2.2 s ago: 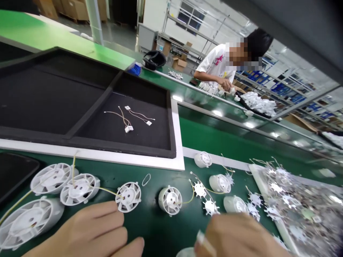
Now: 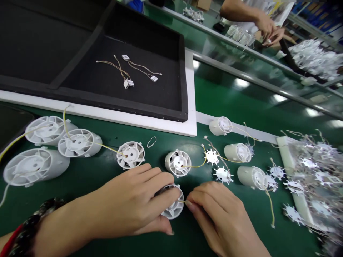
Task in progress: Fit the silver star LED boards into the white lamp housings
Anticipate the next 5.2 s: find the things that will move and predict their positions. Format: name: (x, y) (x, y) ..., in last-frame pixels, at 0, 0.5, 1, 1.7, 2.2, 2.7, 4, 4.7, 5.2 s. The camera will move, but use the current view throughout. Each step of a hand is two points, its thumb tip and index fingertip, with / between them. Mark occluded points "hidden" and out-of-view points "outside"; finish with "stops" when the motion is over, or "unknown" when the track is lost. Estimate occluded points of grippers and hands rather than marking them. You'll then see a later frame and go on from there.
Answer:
white lamp housing with yellow wire: (171, 202) (171, 203) (171, 201) (171, 202) (172, 202) (169, 197) hidden (166, 214) (166, 214)
silver star LED board: (223, 175) (223, 175) (223, 175) (223, 175) (223, 175) (223, 172) (171, 200) (169, 190) (169, 196)
left hand: (173, 231)/(172, 198) (175, 229)/(173, 198) (177, 219)/(172, 198) (177, 220)/(172, 198) (177, 215)/(174, 199) (168, 209)/(182, 202) (178, 206)/(178, 206) (167, 184)/(169, 186) (170, 190)/(183, 188)
right hand: (193, 198)/(188, 206) (189, 190)/(196, 214) (199, 223)/(186, 223) (193, 197)/(186, 206) (187, 194)/(185, 207) (224, 177)/(228, 170) (209, 182)/(196, 171) (167, 201)/(157, 212) (177, 193)/(174, 217)

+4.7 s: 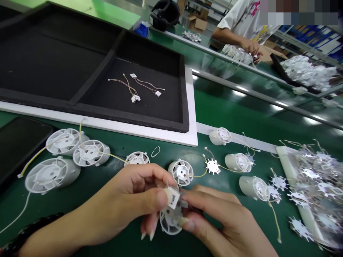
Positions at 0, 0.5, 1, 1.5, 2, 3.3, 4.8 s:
silver star LED board: (174, 199) (174, 206) (171, 197) (171, 208) (172, 198) (179, 219) (175, 216)
left hand: (174, 192)/(175, 194) (176, 197)/(187, 196) (170, 178)/(178, 191) (175, 205)/(179, 191) (177, 200)/(174, 191) (182, 225)/(175, 209) (175, 226)/(182, 206)
right hand: (173, 209)/(164, 219) (182, 201)/(179, 224) (195, 200)/(175, 191) (179, 199)/(176, 220) (174, 210)/(171, 214) (182, 208)/(187, 221) (188, 205)/(187, 220)

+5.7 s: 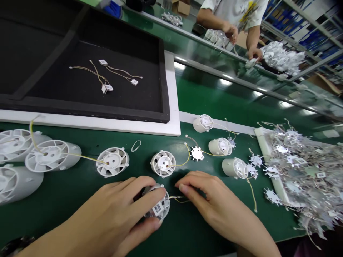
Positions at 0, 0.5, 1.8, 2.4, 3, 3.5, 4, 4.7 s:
white lamp housing with yellow wire: (163, 163) (164, 163) (162, 164) (159, 164) (157, 172) stops
silver star LED board: (197, 153) (197, 153) (197, 153) (193, 153) (182, 144) (179, 146) (179, 146) (191, 156)
left hand: (155, 207)/(166, 195) (150, 197)/(165, 191) (159, 169)/(169, 167) (153, 170)/(168, 164) (191, 153)/(198, 148) (200, 131)/(198, 150) (187, 140)/(183, 135) (178, 157)/(188, 161)
right hand: (181, 184)/(177, 198) (180, 157)/(181, 170) (185, 160)/(193, 186) (201, 144)/(198, 148) (196, 128)/(198, 147) (189, 149)/(179, 139) (184, 159)/(187, 134) (181, 160)/(194, 144)

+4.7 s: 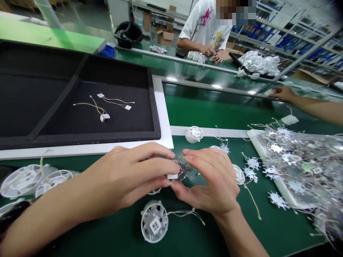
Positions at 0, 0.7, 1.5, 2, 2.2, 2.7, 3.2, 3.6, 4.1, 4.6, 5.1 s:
silver star LED board: (179, 170) (176, 168) (175, 168) (173, 170) (173, 172) (172, 174) (169, 174) (168, 170) (171, 171) (169, 175) (170, 167)
left hand: (163, 174)/(172, 176) (169, 166)/(169, 175) (182, 167)/(187, 159) (183, 160)/(183, 171) (180, 163)/(184, 170) (188, 175)/(186, 169) (178, 179)/(174, 173) (180, 166)/(173, 172) (182, 167)/(176, 174) (181, 166)/(179, 169) (175, 170)/(177, 155)
right hand: (170, 176)/(175, 160) (165, 175)/(176, 162) (168, 175)/(176, 160) (175, 175)/(175, 172) (180, 169)/(182, 179) (178, 170)/(179, 181) (173, 180)/(170, 179) (177, 173)/(170, 173) (184, 171)/(175, 177) (170, 176)/(174, 189) (173, 166)/(174, 181)

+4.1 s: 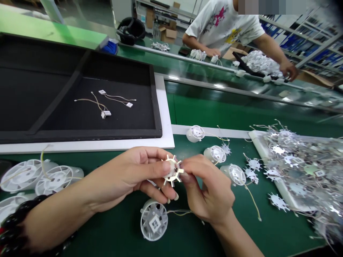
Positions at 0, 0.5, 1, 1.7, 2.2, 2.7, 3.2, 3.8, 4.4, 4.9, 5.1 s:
white lamp housing with yellow wire: (149, 187) (149, 187) (149, 187) (149, 187) (149, 187) (150, 180) (152, 181) (153, 180) stops
silver star LED board: (172, 170) (170, 174) (171, 166) (168, 165) (165, 164) (153, 177) stops
left hand: (184, 166)/(177, 172) (183, 165)/(181, 168) (177, 169)/(179, 154) (172, 164)/(172, 156) (162, 167)/(165, 150) (147, 182)/(150, 167) (146, 183)/(153, 172) (154, 189)/(159, 171) (153, 188)/(159, 172) (124, 177)/(134, 160) (106, 167)/(119, 156)
right hand: (186, 170)/(176, 176) (172, 175)/(175, 188) (175, 165)/(175, 180) (171, 171)/(168, 177) (164, 167)/(171, 176) (155, 173)/(162, 185) (158, 176)/(166, 190) (166, 179)/(162, 184) (168, 181)/(165, 189) (168, 185)/(164, 179) (150, 192)/(151, 163)

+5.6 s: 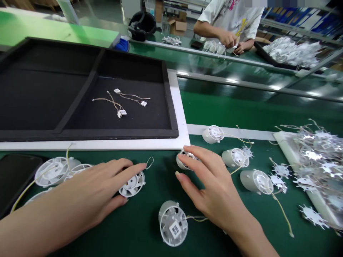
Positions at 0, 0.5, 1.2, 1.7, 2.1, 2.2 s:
white lamp housing with yellow wire: (132, 182) (181, 166) (166, 179) (163, 183) (159, 183) (159, 182)
left hand: (122, 186)/(142, 168) (163, 194)/(167, 152) (157, 177)/(166, 165) (163, 183)/(171, 169) (158, 183)/(169, 170) (158, 183)/(168, 169)
right hand: (185, 168)/(180, 158) (174, 187)/(181, 142) (172, 191)/(172, 159) (181, 176)/(179, 188) (178, 176)/(174, 183) (178, 177)/(172, 180)

